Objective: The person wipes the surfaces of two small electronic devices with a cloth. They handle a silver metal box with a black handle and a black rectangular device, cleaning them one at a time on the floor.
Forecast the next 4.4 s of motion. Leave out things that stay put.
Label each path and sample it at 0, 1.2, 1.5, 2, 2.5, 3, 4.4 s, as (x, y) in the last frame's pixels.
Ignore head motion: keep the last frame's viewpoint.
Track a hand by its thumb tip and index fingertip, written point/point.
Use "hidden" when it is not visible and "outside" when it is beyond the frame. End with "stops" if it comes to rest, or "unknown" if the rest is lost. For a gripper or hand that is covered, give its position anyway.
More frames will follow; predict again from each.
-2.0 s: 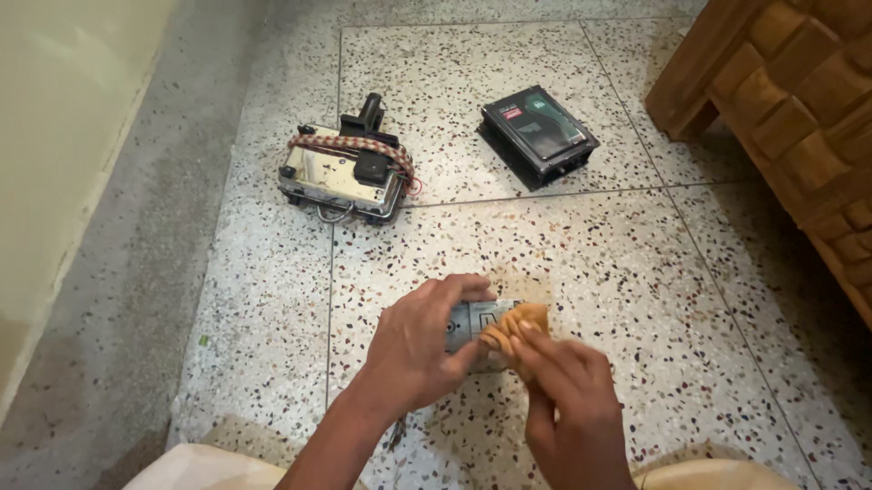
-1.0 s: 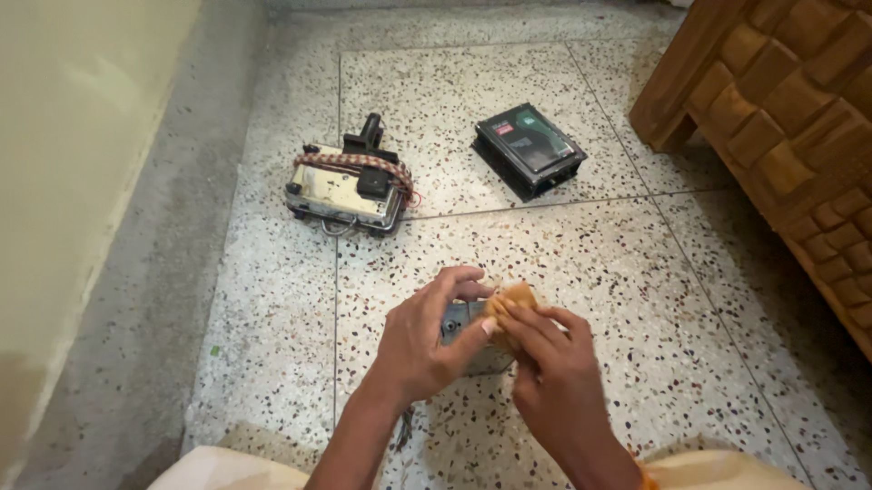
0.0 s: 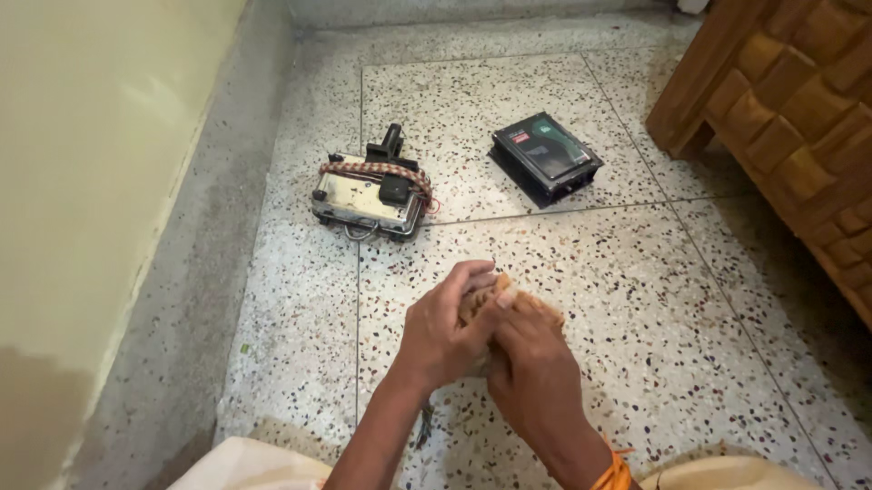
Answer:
silver metal car stereo with black front: (477, 354) (484, 332) (464, 332) (465, 331) (467, 335) (465, 343) (483, 332)
orange cloth: (511, 305) (433, 309) (462, 301) (470, 308) (473, 305) (478, 311) (546, 346)
left hand: (508, 303)/(490, 273) (440, 359)/(424, 289) (437, 367)/(425, 293) (441, 368)/(425, 300) (438, 372)/(428, 302) (435, 374)/(427, 304) (464, 335)/(435, 315)
right hand: (497, 341)/(486, 315) (436, 358)/(404, 332) (457, 342)/(443, 309) (476, 345)/(452, 316) (481, 349)/(454, 321) (481, 355)/(462, 316) (527, 358)/(526, 346)

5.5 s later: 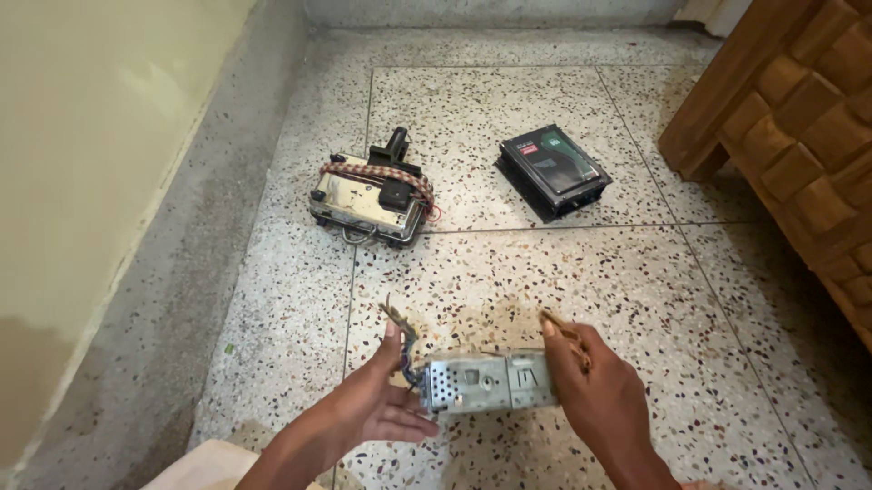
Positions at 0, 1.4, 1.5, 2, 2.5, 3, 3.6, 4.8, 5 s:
silver metal car stereo with black front: (490, 382) (486, 356) (491, 347) (489, 342) (489, 353) (489, 354) (487, 328) (483, 339) (486, 339)
orange cloth: (567, 339) (533, 336) (541, 344) (538, 340) (529, 317) (533, 309) (541, 323) (539, 331) (516, 344)
left hand: (392, 323)/(405, 360) (521, 310)/(515, 307) (522, 308)/(514, 306) (524, 304)/(516, 307) (520, 300)/(517, 301) (515, 293)/(516, 289) (486, 359)/(485, 299) (468, 366)/(467, 307) (468, 361)/(475, 306)
right hand: (550, 331)/(559, 333) (547, 342)/(551, 324) (554, 351)/(556, 332) (552, 344)/(558, 328) (546, 318)/(548, 303) (547, 310)/(547, 294) (545, 381)/(530, 333) (547, 386)/(533, 335) (522, 403)/(502, 353)

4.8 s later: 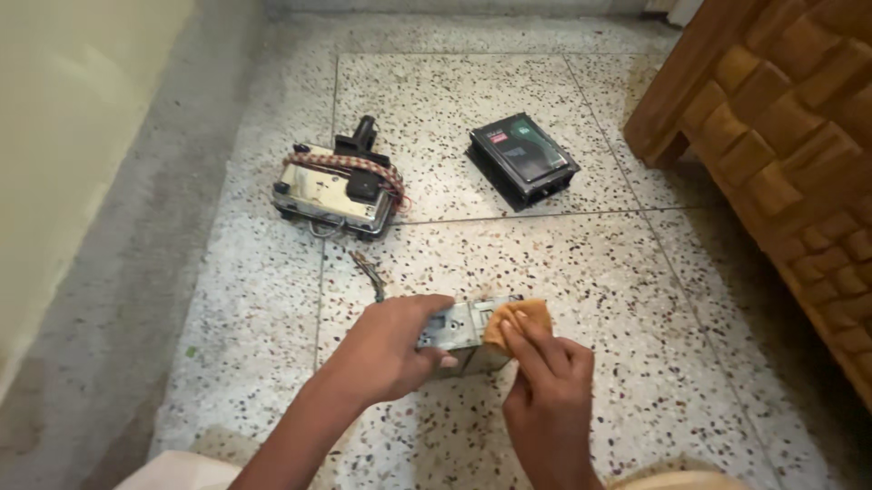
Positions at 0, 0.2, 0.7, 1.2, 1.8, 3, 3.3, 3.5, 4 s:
silver metal car stereo with black front: (461, 335) (464, 335) (460, 355) (461, 352) (457, 340) (456, 343) (458, 349) (455, 340) (462, 345)
orange cloth: (515, 324) (493, 338) (501, 337) (500, 307) (500, 327) (502, 322) (504, 307) (500, 329) (509, 311)
left hand: (447, 363)/(443, 304) (446, 358)/(452, 302) (467, 298)/(452, 323) (456, 289)/(446, 315) (444, 282)/(438, 311) stops
right hand: (525, 378)/(509, 328) (502, 396)/(479, 348) (499, 379)/(491, 350) (503, 348)/(495, 310) (500, 363)/(482, 328) (492, 358)/(477, 330) (490, 347)/(473, 310) (493, 362)/(475, 337) (514, 338)/(501, 306)

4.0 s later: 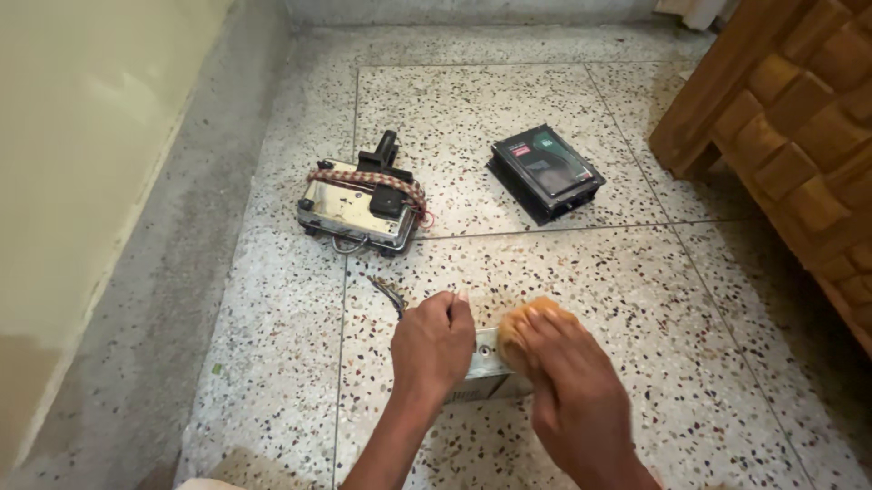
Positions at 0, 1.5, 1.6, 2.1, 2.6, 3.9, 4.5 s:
orange cloth: (531, 329) (532, 329) (524, 332) (516, 341) (503, 331) (462, 353) (457, 355)
left hand: (461, 295)/(457, 324) (463, 293)/(457, 320) (462, 291)/(455, 318) (453, 284)/(457, 322) (445, 279)/(460, 325) (449, 395)/(442, 341) (440, 394)/(444, 344)
right hand: (536, 357)/(523, 324) (508, 352)/(501, 318) (490, 369)/(484, 337) (504, 389)/(488, 348) (505, 369)/(491, 335) (475, 399)/(458, 361) (455, 399)/(436, 363)

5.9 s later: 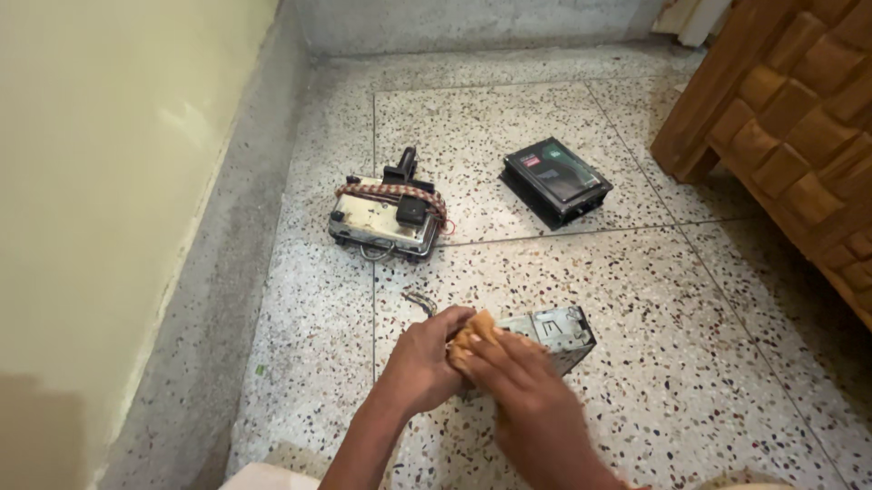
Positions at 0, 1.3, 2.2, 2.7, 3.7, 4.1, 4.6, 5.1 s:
orange cloth: (480, 340) (490, 344) (519, 359) (579, 399) (490, 385) (632, 387) (603, 361) (598, 358)
left hand: (478, 378)/(473, 319) (489, 381)/(475, 321) (482, 386)/(473, 318) (492, 382)/(479, 315) (485, 379)/(472, 326) (498, 377)/(471, 311) (580, 382)/(556, 310) (585, 376)/(540, 337)
right hand: (505, 387)/(471, 357) (511, 383)/(474, 353) (550, 405)/(507, 370) (623, 388)/(589, 366) (501, 415)/(487, 381) (651, 389)/(635, 349) (601, 362)/(598, 354) (569, 388)/(579, 354)

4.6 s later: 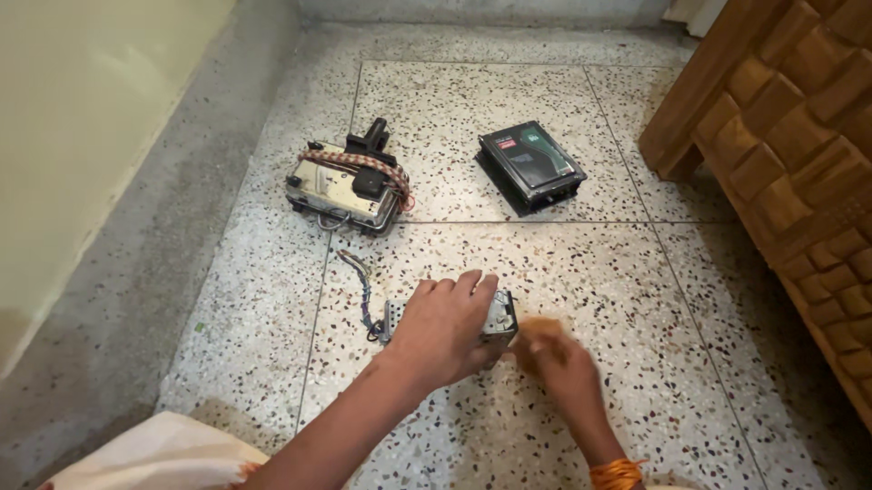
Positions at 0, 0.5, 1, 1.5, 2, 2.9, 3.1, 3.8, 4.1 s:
left hand: (498, 357)/(485, 283) (500, 352)/(463, 310) (424, 280)/(409, 247) (397, 274)/(400, 272) (397, 287)/(400, 285) (509, 317)/(492, 305) (507, 313)/(491, 304) (449, 307)/(437, 317) (450, 307)/(439, 318)
right hand: (537, 341)/(539, 334) (503, 364)/(520, 332) (506, 317)/(508, 290) (481, 318)/(489, 285) (526, 299)/(499, 305) (500, 340)/(507, 309) (506, 325)/(503, 313) (505, 339)/(500, 325) (516, 336)/(507, 333)

